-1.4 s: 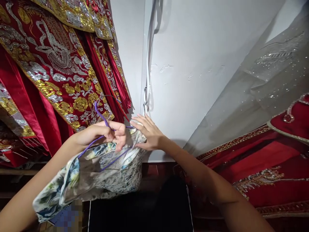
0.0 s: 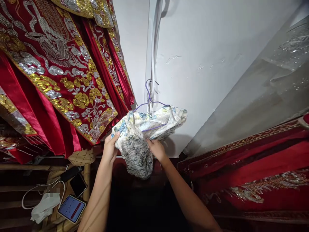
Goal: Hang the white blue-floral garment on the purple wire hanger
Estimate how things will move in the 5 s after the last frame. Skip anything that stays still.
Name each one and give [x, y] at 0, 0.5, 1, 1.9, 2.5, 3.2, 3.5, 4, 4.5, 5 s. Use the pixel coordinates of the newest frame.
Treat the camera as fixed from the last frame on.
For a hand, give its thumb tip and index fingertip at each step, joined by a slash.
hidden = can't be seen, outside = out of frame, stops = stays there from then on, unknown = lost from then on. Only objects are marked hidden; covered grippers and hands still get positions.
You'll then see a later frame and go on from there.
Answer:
white blue-floral garment: [143, 137] [145, 135] [150, 133] [141, 135] [144, 133] [145, 135] [143, 137] [146, 138] [158, 162] [152, 151]
left hand: [120, 132]/[122, 129] [145, 160]/[133, 150] [148, 158]/[148, 163] [146, 120]/[147, 113] [137, 119]/[138, 120] [143, 125]/[143, 126] [132, 120]/[132, 120] [119, 139]/[120, 143] [164, 154]/[165, 153] [140, 152]/[134, 156]
right hand: [147, 139]/[150, 149] [152, 156]/[151, 167] [149, 141]/[150, 152] [148, 115]/[148, 125] [148, 123]/[143, 130] [147, 125]/[147, 129] unknown

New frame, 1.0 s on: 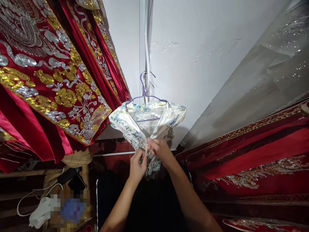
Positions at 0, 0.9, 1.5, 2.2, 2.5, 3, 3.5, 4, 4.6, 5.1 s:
white blue-floral garment: [147, 129] [138, 132] [141, 130] [142, 133] [140, 134] [143, 134] [157, 159] [151, 148] [146, 147] [154, 135]
left hand: [147, 155]/[147, 160] [143, 117]/[143, 109] [133, 115]/[134, 116] [139, 121]/[140, 122] [127, 117]/[128, 118] [116, 137]/[117, 142] [164, 151]/[164, 149] [138, 150]/[132, 155] [122, 136]/[121, 139] [122, 112]/[127, 109]
right hand: [146, 138]/[148, 149] [145, 111]/[145, 121] [144, 120]/[140, 127] [144, 122]/[144, 126] unknown

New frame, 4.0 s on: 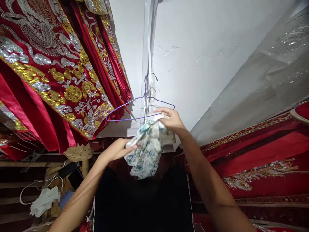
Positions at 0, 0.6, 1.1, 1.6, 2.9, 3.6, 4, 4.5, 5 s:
white blue-floral garment: [149, 146] [145, 144] [153, 133] [157, 137] [147, 134] [141, 133] [141, 129] [147, 130] [147, 133]
purple wire hanger: [143, 106] [143, 106] [143, 106] [147, 101] [168, 100] [155, 108] stops
left hand: [137, 147]/[131, 151] [122, 133]/[121, 136] [123, 110]/[128, 108] [121, 108]/[117, 109] [116, 122]/[126, 127] [130, 144]/[129, 137] [139, 157]/[134, 149] [148, 151]/[148, 153] [146, 110]/[146, 110]
right hand: [158, 121]/[153, 116] [172, 126]/[164, 123] [184, 118]/[181, 110] [189, 105]/[178, 115] [171, 121]/[182, 98] [142, 147]/[143, 155] [144, 153]/[144, 161] [153, 108]/[152, 116] [150, 115]/[148, 123]

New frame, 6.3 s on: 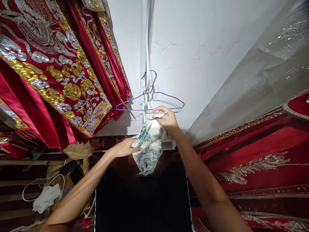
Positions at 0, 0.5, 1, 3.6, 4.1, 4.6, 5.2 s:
white blue-floral garment: [151, 142] [139, 138] [142, 136] [151, 133] [157, 147] [121, 153] [149, 132]
purple wire hanger: [152, 101] [152, 101] [152, 101] [153, 94] [143, 106] [116, 123] [133, 102]
left hand: [141, 146]/[140, 148] [119, 126]/[115, 130] [119, 125]/[118, 122] [130, 99]/[132, 100] [145, 106]/[144, 107] [131, 115]/[140, 115] [123, 83]/[121, 79]
right hand: [155, 120]/[152, 114] [160, 124]/[158, 122] [162, 124]/[161, 126] [195, 109]/[190, 113] [185, 176]/[171, 158] [151, 125]/[148, 110] [181, 92]/[178, 101]

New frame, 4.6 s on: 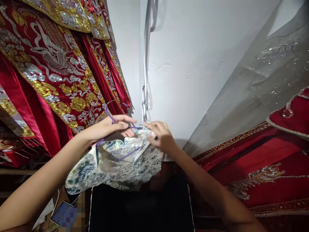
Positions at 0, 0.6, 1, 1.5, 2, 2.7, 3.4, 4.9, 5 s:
white blue-floral garment: [118, 162] [146, 141] [148, 140] [141, 136] [140, 134] [146, 135] [139, 134] [135, 148] [136, 148]
purple wire hanger: [115, 133] [131, 113] [145, 109] [147, 114] stops
left hand: [129, 126]/[137, 125] [122, 97]/[121, 93] [129, 119]/[121, 107] [132, 127]/[128, 119] [145, 153]/[145, 148] [142, 146]/[142, 145] [113, 130]/[115, 131] [118, 134]/[116, 135] [118, 136]/[115, 140]
right hand: [148, 135]/[145, 121] [175, 105]/[173, 112] [188, 114]/[183, 118] [145, 136]/[144, 146] [145, 149]/[145, 158] [142, 112]/[143, 119] [141, 143]/[140, 150] [155, 132]/[151, 130] [156, 133]/[152, 130]

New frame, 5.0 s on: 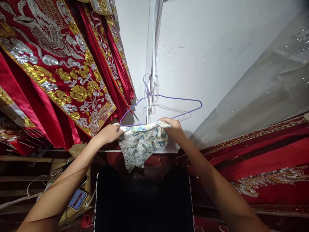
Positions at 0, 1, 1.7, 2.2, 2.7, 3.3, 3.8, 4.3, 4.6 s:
white blue-floral garment: [141, 142] [134, 140] [156, 136] [153, 138] [153, 128] [152, 177] [152, 133] [144, 134] [146, 133]
purple wire hanger: [154, 107] [154, 107] [149, 102] [150, 102] [143, 88] [145, 143] [173, 103] [154, 107] [154, 107]
left hand: [122, 129]/[119, 133] [120, 114]/[124, 113] [122, 105]/[121, 104] [133, 105]/[132, 108] [126, 98]/[124, 100] [162, 135]/[163, 139] unknown
right hand: [162, 127]/[158, 124] [157, 130]/[152, 128] [188, 124]/[197, 129] unknown

